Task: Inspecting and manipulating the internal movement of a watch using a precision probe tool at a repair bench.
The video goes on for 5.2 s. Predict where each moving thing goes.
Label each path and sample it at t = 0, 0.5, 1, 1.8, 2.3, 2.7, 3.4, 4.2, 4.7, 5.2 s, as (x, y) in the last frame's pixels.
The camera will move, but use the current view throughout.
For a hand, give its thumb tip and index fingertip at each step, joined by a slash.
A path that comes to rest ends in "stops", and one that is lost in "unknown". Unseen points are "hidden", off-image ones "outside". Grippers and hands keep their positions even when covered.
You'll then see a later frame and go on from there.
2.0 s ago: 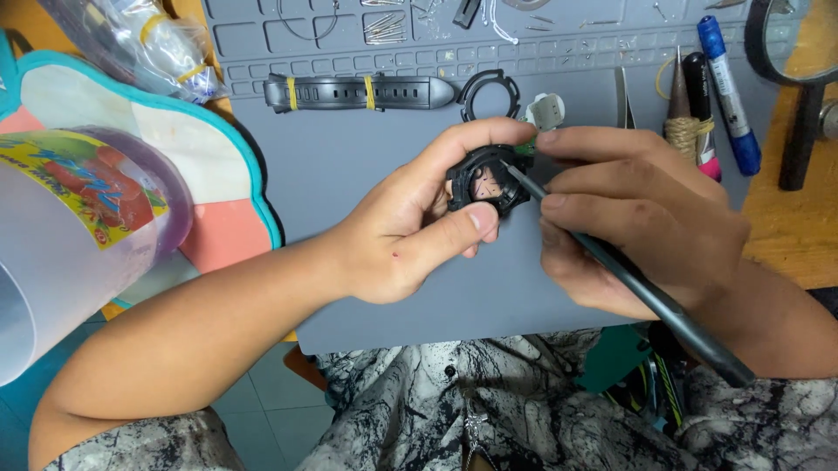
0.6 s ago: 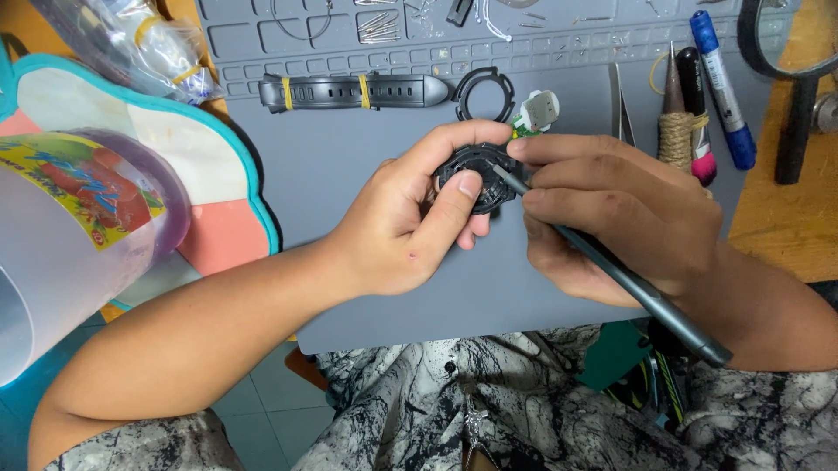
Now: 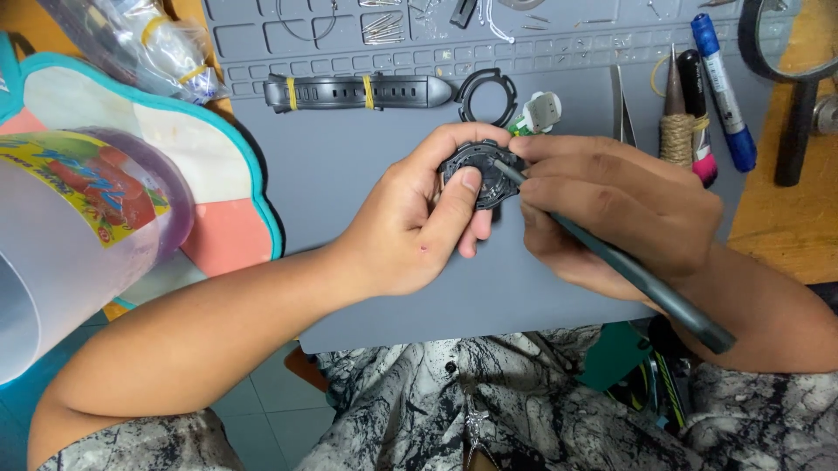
black watch case: (482, 175) (472, 177) (471, 178) (472, 179) (470, 180) (471, 181) (473, 180) (473, 183) (487, 209) (486, 203)
dark gray precision screwdriver: (613, 254) (588, 256) (587, 253) (584, 256) (585, 258) (589, 257) (585, 258) (602, 256) (590, 183) (609, 179)
left hand: (476, 174)/(508, 142) (467, 168)/(504, 139) (466, 169)/(502, 141) (466, 172)/(505, 141) (464, 172)/(504, 145) (462, 173)/(503, 146) (465, 173)/(505, 145) (468, 180)/(504, 141) (488, 216)/(478, 95) (492, 210)/(500, 158)
right hand: (520, 201)/(526, 194) (504, 204)/(515, 199) (507, 202)/(511, 198) (504, 209)/(512, 203) (507, 205)/(512, 203) (510, 208)/(511, 202) (504, 205)/(515, 203) (513, 208)/(515, 204) (518, 200)/(520, 161) (524, 196)/(535, 162)

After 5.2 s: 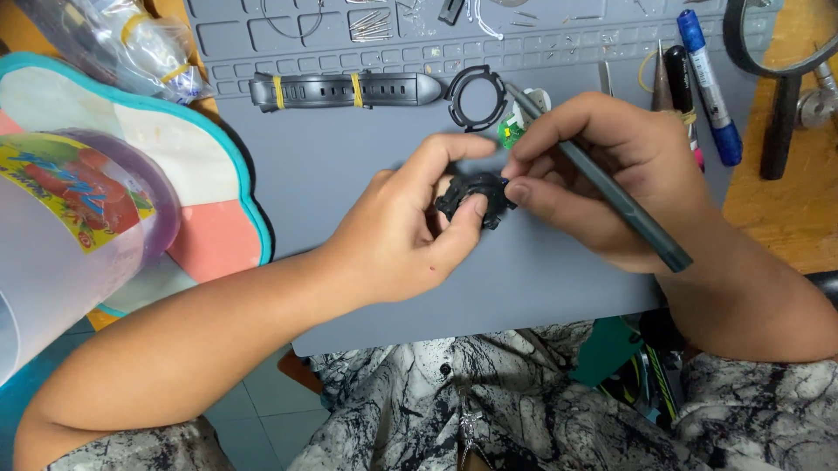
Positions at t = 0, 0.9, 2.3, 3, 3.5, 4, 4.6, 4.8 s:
black watch case: (474, 200) (460, 173) (454, 179) (452, 181) (458, 169) (479, 168) (504, 166) (509, 165)
dark gray precision screwdriver: (594, 174) (592, 240) (573, 245) (563, 252) (641, 244) (633, 165) (614, 148) (615, 148)
left hand: (480, 207)/(487, 155) (461, 169)/(488, 148) (455, 168)/(482, 165) (453, 169)/(476, 183) (458, 168)/(486, 147) (465, 160)/(501, 138) (469, 172)/(491, 122) (471, 170)/(479, 155)
right hand: (512, 192)/(522, 158) (508, 220)/(509, 200) (493, 221)/(494, 200) (483, 225)/(495, 205) (550, 218)/(551, 191) (586, 173)/(579, 123) (541, 173)/(564, 103) (540, 170)/(566, 104)

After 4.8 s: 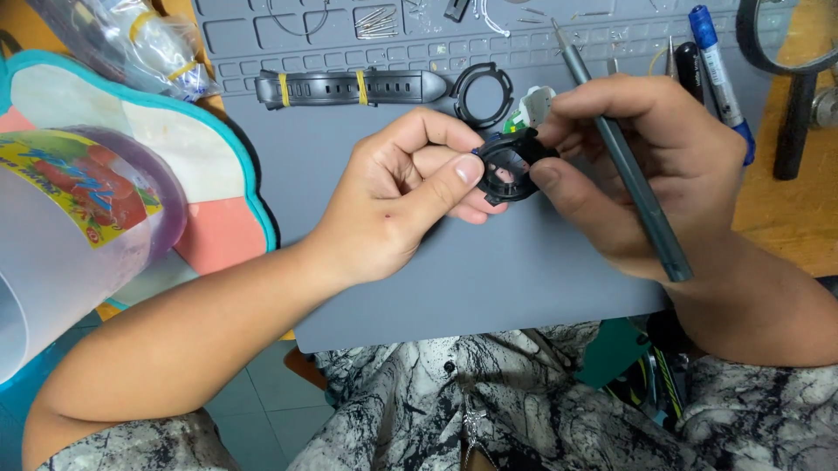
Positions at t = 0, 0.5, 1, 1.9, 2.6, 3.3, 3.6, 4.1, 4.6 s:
black watch case: (511, 166) (527, 173) (527, 178) (514, 187) (484, 141) (491, 144) (493, 147) (496, 163) (505, 162)
dark gray precision screwdriver: (618, 149) (627, 151) (624, 157) (604, 173) (639, 243) (639, 232) (628, 233) (616, 231) (654, 164)
left hand: (472, 170)/(481, 155) (484, 185)/(488, 184) (482, 189)/(482, 201) (489, 198)/(512, 153) (469, 170)/(480, 107) (468, 166)/(489, 112) (470, 168)/(493, 118) (480, 175)/(503, 142) (484, 176)/(514, 146)
right hand: (543, 171)/(569, 104) (552, 158)/(571, 112) (550, 161)/(563, 121) (527, 189)/(547, 129) (555, 233)/(548, 187) (553, 214)/(539, 180) (544, 215)/(533, 184) (530, 229)/(524, 195) (547, 184)/(555, 160)

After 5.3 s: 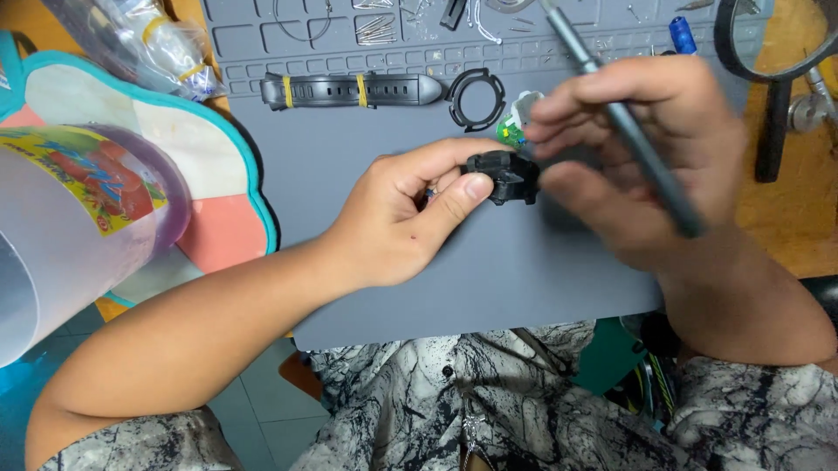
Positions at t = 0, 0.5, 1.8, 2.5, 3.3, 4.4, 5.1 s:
black watch case: (501, 177) (537, 137) (501, 227) (481, 185) (481, 180) (477, 179) (467, 176)
dark gray precision screwdriver: (619, 115) (622, 126) (564, 213) (642, 240) (627, 238) (621, 221) (596, 212)
small blue watch button: (429, 194) hidden (417, 125) stops
left hand: (482, 184)/(511, 158) (448, 162)/(451, 106) (479, 224)/(537, 194) (449, 164)/(520, 143) (447, 155)/(514, 148) (442, 149)/(517, 147) (442, 152)/(495, 134)
right hand: (553, 181)/(591, 91) (562, 141)/(602, 91) (508, 231)/(522, 201) (571, 226)/(569, 188) (553, 215)/(560, 191) (534, 204)/(550, 183) (507, 200)/(521, 176)

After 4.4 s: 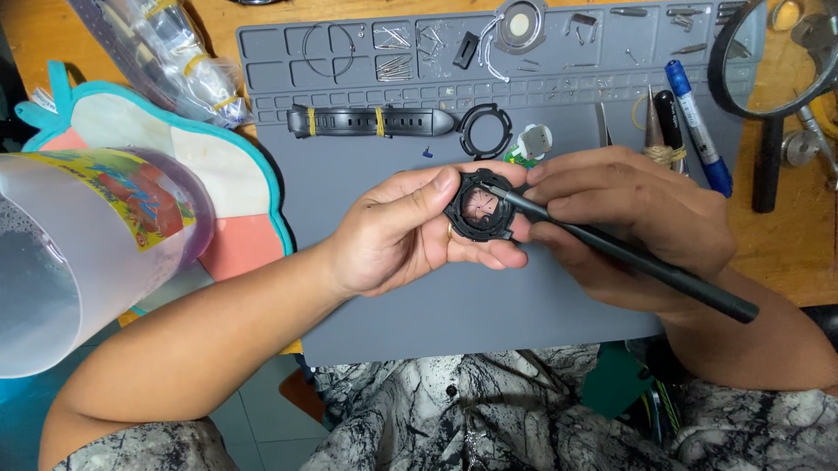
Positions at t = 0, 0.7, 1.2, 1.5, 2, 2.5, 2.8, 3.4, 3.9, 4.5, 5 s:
dark gray precision screwdriver: (615, 250) (593, 240) (586, 235) (587, 237) (588, 239) (585, 248) (578, 250) (652, 197) (619, 228) (603, 251) (604, 254)
left hand: (451, 178)/(520, 177) (450, 181)/(500, 164) (450, 178)/(497, 171) (451, 178)/(498, 171) (450, 178)/(497, 170) (448, 178)/(498, 163) (445, 180)/(494, 163) (461, 191)/(491, 136) (463, 194)/(502, 156) (458, 178)/(507, 163) (462, 186)/(512, 170)
right hand: (535, 232)/(550, 213) (510, 226)/(523, 204) (511, 218)/(523, 202) (510, 221)/(522, 205) (510, 220)/(523, 205) (503, 223)/(517, 207) (499, 224)/(513, 209) (578, 177)/(573, 154) (563, 214)/(539, 182) (530, 233)/(524, 214) (530, 230)/(527, 214)

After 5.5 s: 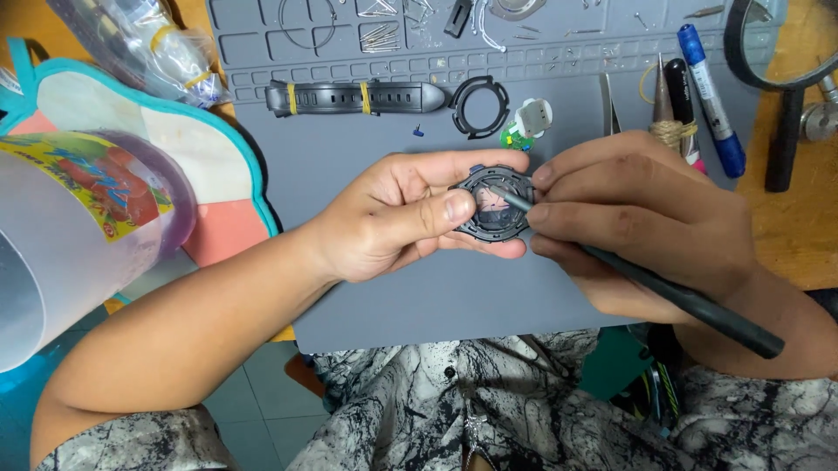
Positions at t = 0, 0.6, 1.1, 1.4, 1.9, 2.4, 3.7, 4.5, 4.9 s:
black watch case: (495, 203) (496, 204) (489, 188) (488, 187) (473, 207) (473, 207) (470, 175) (467, 188) (466, 188)
dark gray precision screwdriver: (631, 268) (630, 273) (580, 276) (582, 271) (566, 279) (559, 273) (576, 241) (583, 248) (570, 258)
left hand: (461, 207)/(518, 159) (472, 216)/(523, 166) (464, 195)/(516, 148) (461, 192)/(512, 148) (458, 164)/(497, 154) (454, 159)/(492, 159) (450, 163)/(482, 130) (465, 181)/(485, 149) (468, 179)/(481, 150)
right hand: (531, 257)/(531, 227) (529, 254)/(534, 223) (507, 246)/(515, 219) (501, 252)/(517, 215) (485, 259)/(499, 222) (480, 251)/(496, 221) (504, 216)/(505, 196) (504, 221)/(503, 204) (495, 223)/(500, 209)

